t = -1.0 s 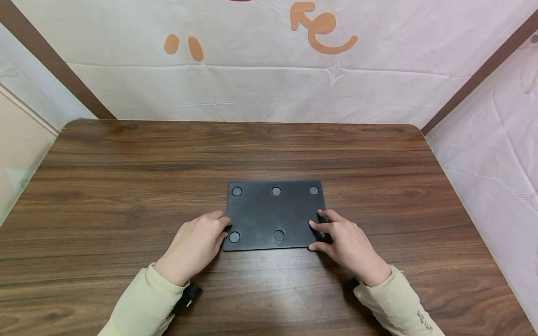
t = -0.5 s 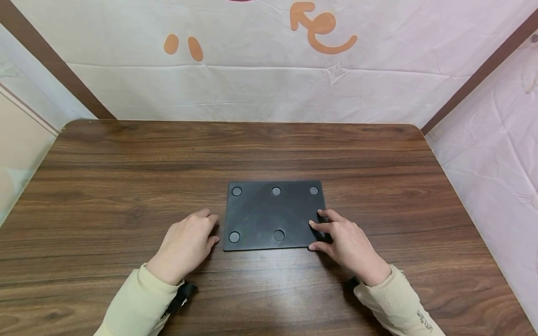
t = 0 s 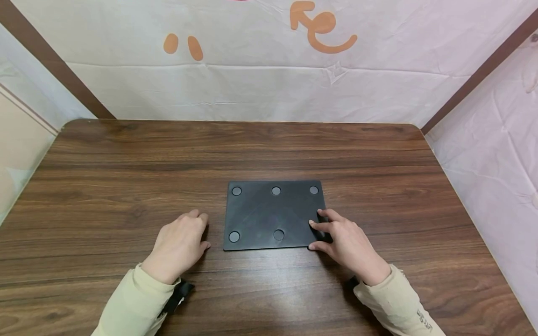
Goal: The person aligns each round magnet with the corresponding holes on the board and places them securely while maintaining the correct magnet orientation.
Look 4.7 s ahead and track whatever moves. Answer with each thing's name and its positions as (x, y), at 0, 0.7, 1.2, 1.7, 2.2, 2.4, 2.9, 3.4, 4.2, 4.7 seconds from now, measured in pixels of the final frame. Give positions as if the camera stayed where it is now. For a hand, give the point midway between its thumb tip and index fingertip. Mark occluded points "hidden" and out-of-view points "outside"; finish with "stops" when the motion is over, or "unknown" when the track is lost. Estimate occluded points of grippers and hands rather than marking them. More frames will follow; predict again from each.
small round silver magnet: hidden (197, 237) (197, 236) (198, 236) (204, 233) (209, 228) (220, 225) (228, 225) (240, 226) hidden
left hand: (195, 238) (187, 243) (187, 240) (187, 239) (192, 235) (197, 230) (211, 225) (218, 227) (230, 230) unknown

